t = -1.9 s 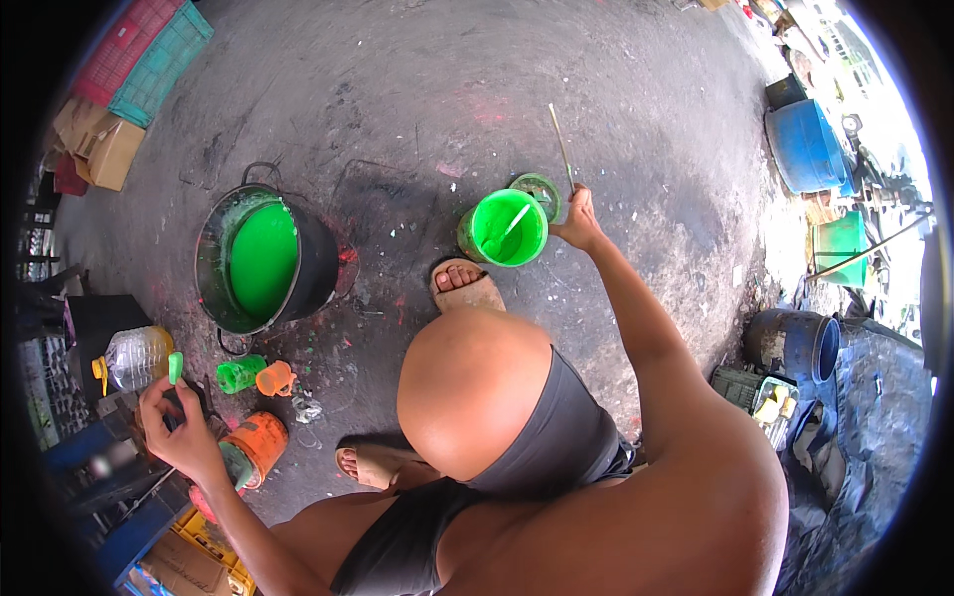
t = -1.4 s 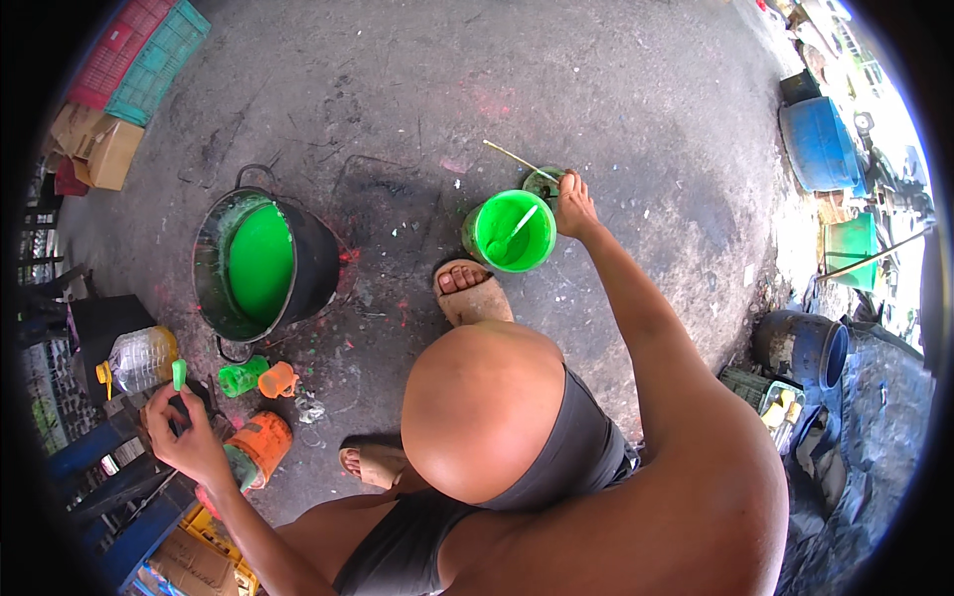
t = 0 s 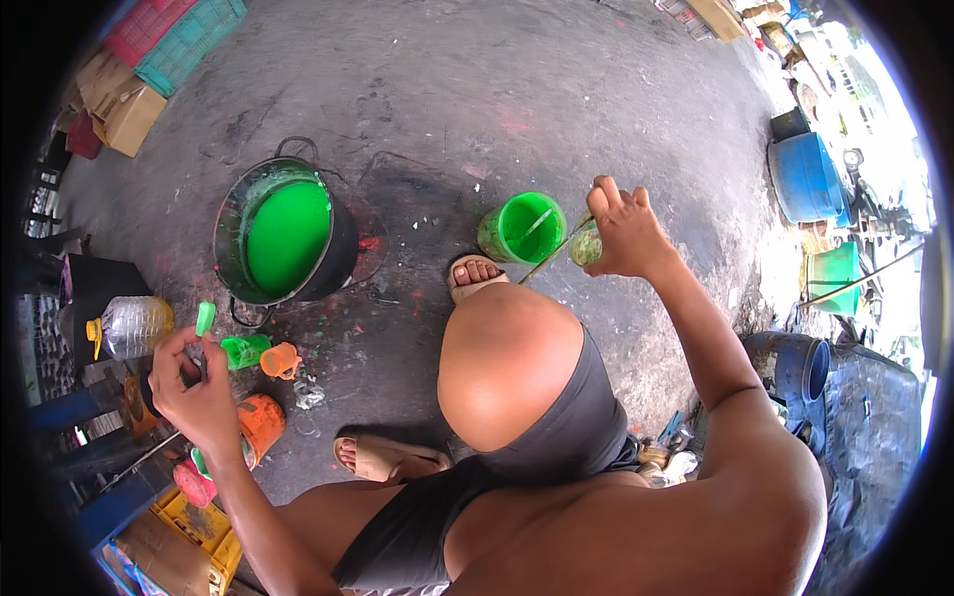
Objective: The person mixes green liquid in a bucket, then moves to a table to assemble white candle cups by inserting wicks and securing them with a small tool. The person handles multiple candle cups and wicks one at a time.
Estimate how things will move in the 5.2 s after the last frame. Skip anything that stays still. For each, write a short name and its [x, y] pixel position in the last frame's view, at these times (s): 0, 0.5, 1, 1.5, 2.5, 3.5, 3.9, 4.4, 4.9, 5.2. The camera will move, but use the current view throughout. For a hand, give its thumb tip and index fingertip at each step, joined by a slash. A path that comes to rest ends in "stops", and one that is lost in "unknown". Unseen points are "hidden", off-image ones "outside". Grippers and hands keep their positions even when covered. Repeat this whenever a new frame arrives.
small green plastic bucket: [523, 229] [523, 229] [512, 235] [515, 228] [135, 242] [195, 357] stops
translucent round bucket lid: [589, 244] [527, 225] [529, 221] [531, 212] [110, 228] [181, 360] stops
thin stirring stick: [556, 249] [485, 251] [501, 252] [498, 223] [116, 265] [108, 249] [265, 94] [280, 83] [288, 77] [285, 75]
small green wax piece: [206, 317] [218, 315] [208, 302] [134, 368] [99, 519] [85, 443] [122, 341] [276, 266] [303, 267] [271, 250]
left hand: [207, 343]/[195, 337] [216, 342]/[204, 334] [209, 328]/[197, 323] [138, 393]/[136, 378] [107, 530]/[106, 517] [81, 462]/[82, 445] [122, 358]/[125, 351] [266, 274]/[263, 271] [297, 272]/[295, 269] [261, 254]/[259, 245]
right hand: [594, 266]/[597, 204] [522, 249]/[528, 193] [513, 244]/[537, 206] [519, 234]/[548, 199] [122, 241]/[108, 171] [124, 274]/[153, 224] [297, 128]/[325, 112] [322, 120]/[343, 96] [333, 116]/[350, 93] [321, 117]/[343, 94]

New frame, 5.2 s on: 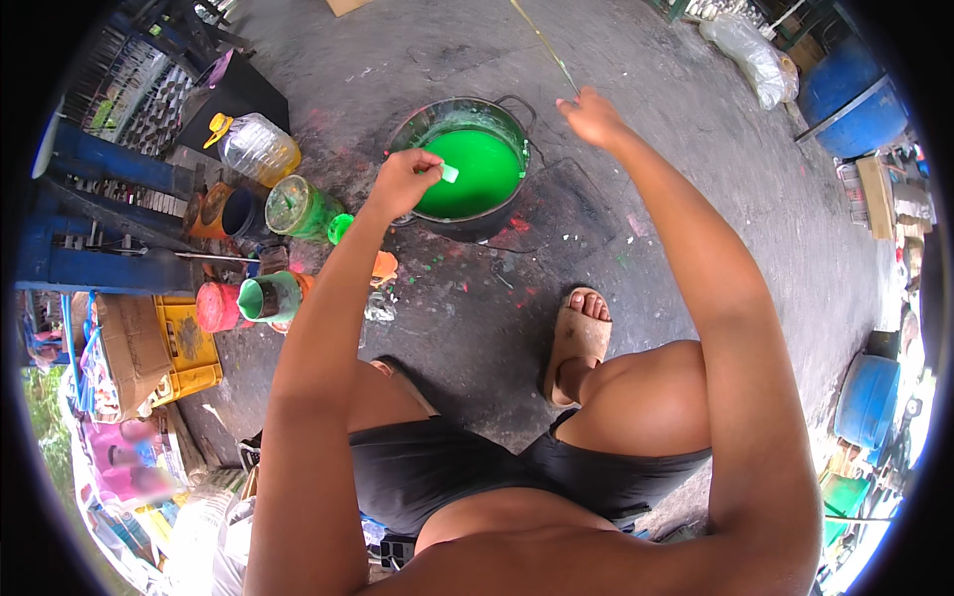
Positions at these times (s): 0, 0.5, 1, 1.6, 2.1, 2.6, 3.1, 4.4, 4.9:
black pot of green wax: [465, 167] [465, 167] [463, 167] [449, 156] [475, 154] [640, 181] [795, 196] outside outside
thin stirring stick: [546, 46] [566, 171] [545, 127] [504, 53] [560, 74] [748, 109] [878, 176] hidden hidden
small green wax piece: [449, 173] [197, 213] [251, 306] hidden hidden hidden hidden hidden hidden
pale green pouring cup: [270, 297] [270, 297] [261, 296] [263, 269] [189, 396] [143, 583] [95, 244] outside outside
left hand: [439, 170]/[439, 162] [183, 218]/[193, 209] [261, 293]/[254, 301] [267, 300]/[257, 308] [208, 439]/[197, 447] [165, 592]/outside [132, 320]/[126, 342] outside outside
right hand: [557, 101]/[580, 95] [569, 188]/[568, 199] [487, 79]/[490, 87] [484, 85]/[489, 91] [523, 112]/[533, 112] [717, 150]/[735, 156] [856, 191]/[868, 197] outside outside

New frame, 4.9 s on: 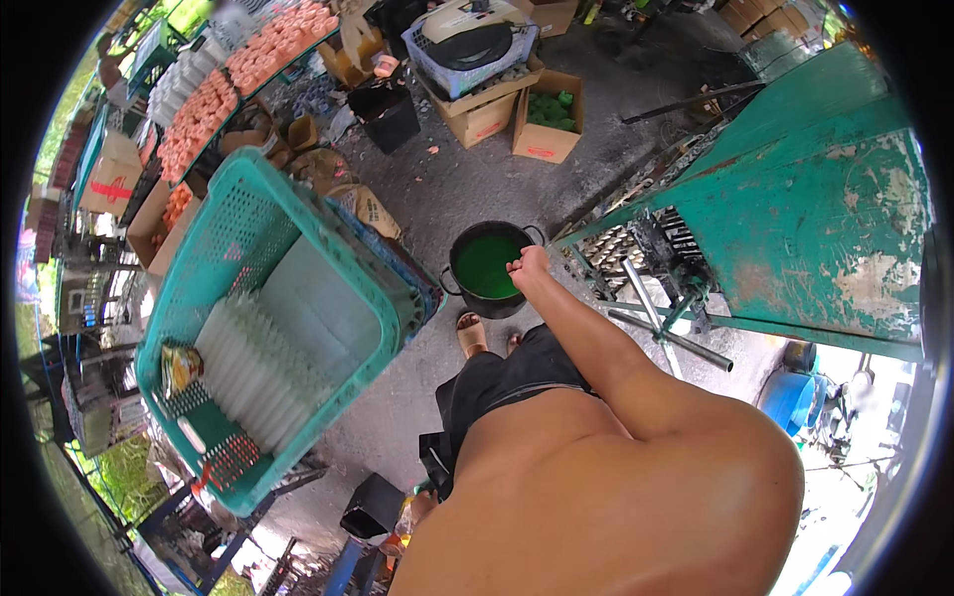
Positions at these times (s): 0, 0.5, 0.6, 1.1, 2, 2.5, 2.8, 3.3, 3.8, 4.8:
black pot of green wax: [490, 267] [509, 170] [518, 157] [568, 117] [632, 31] [623, 1] [620, 1] [606, 7] [574, 12] [578, 14]
thin stirring stick: hidden hidden hidden hidden hidden [655, 0] outside outside [588, 11] [607, 25]
pale green pouring cup: [427, 494] [440, 452] [444, 449] [438, 312] [444, 54] outside outside outside [551, 3] outside
left hand: [434, 488]/[426, 494] [443, 450]/[437, 460] [451, 445]/[446, 456] [452, 351]/[444, 362] [441, 65]/[430, 68] outside outside outside [554, 8]/[551, 10] outside
right hand: [523, 251]/[524, 248] [542, 166]/[541, 165] [549, 151]/[550, 149] [607, 108]/[609, 110] [668, 38]/[674, 41] [640, 12]/[643, 12] [632, 4]/[633, 4] [615, 7]/[616, 6] [588, 22]/[590, 22] [611, 36]/[617, 43]

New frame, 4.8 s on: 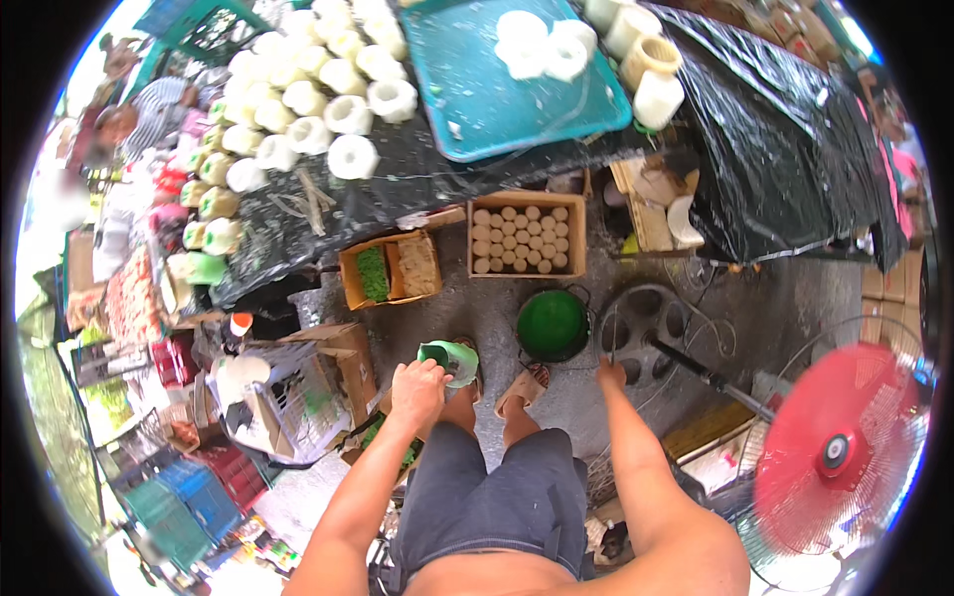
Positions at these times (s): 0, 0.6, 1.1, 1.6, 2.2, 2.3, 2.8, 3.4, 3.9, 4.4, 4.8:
thin stirring stick: [614, 331] [635, 361] [541, 254] [463, 84] [441, 67] [441, 67] [441, 67] [441, 67] [441, 67] hidden hidden
small green wax piece: hidden hidden hidden hidden hidden hidden [327, 146] [311, 140] [239, 175] [175, 283] [166, 306]
pale green pouring cup: [450, 362] [255, 297] [250, 290] [233, 275] [426, 130] [454, 113] [518, 98] stops
left hand: [449, 378]/[439, 381] [260, 316]/[255, 322] [249, 304]/[243, 312] [226, 287]/[219, 296] [401, 166]/[393, 165] [427, 144]/[416, 145] [331, 121]/[329, 139] [305, 141]/[313, 136] [221, 180]/[237, 177] [171, 302]/[173, 281] [162, 323]/[167, 304]
right hand: [600, 356]/[605, 364] [634, 395]/[628, 412] [547, 298]/[553, 295] [475, 132]/[496, 127] [420, 182]/[435, 166] [452, 161]/[469, 154] [530, 123]/[535, 115] [296, 164]/[304, 118] [233, 193]/[233, 162] [171, 304]/[170, 275] [166, 327]/[165, 298]

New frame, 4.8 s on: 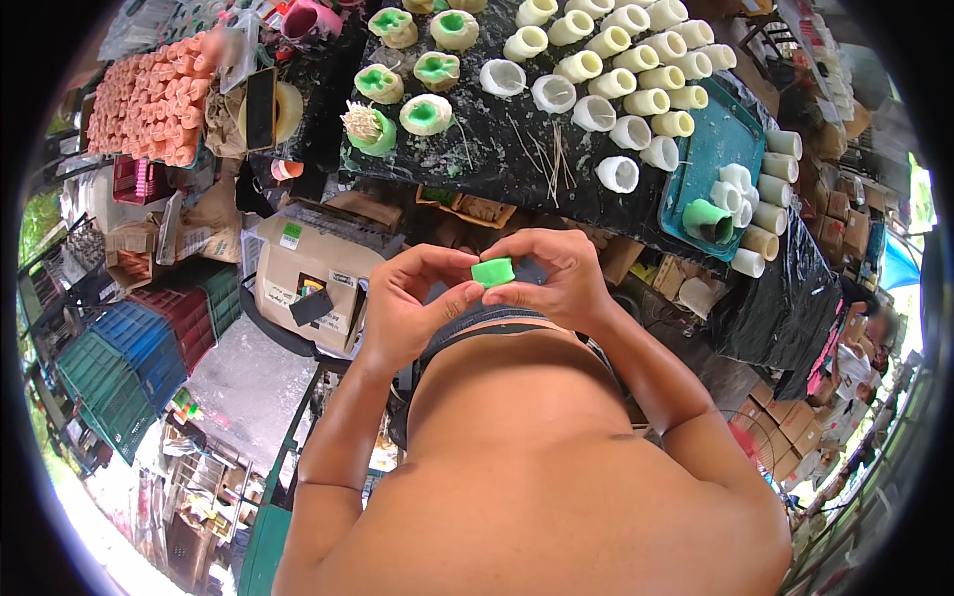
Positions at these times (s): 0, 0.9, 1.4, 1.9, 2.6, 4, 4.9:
small green wax piece: [493, 273] [575, 158] outside outside outside outside outside
left hand: [476, 289]/[473, 259] [548, 183]/[542, 165] [409, 207]/[413, 197] [331, 223]/[339, 211] [315, 222]/[322, 211] unknown
right hand: [487, 299]/[488, 258] [578, 169]/[571, 139] outside outside outside stops

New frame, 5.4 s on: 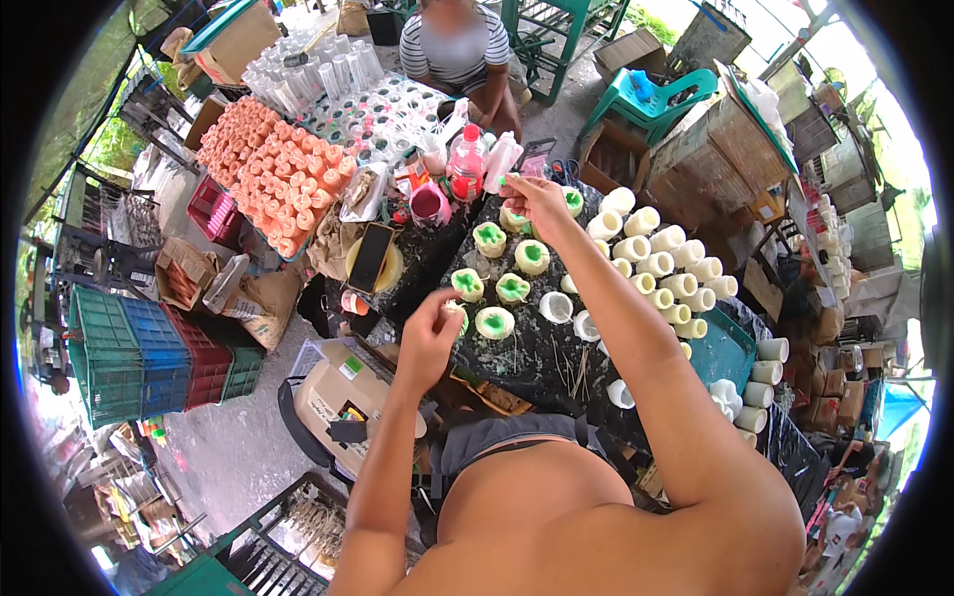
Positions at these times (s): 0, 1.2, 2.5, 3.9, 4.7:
small green wax piece: [504, 180] [511, 198] [626, 469] hidden hidden
left hand: [460, 314]/[459, 295] [485, 243]/[484, 216] [513, 326]/[519, 317] [458, 433]/[460, 420] [441, 397]/[446, 378]
right hand: [508, 175]/[505, 184] [517, 189]/[512, 197] [626, 477]/[625, 466] [574, 457]/[571, 454] [538, 453]/[535, 438]

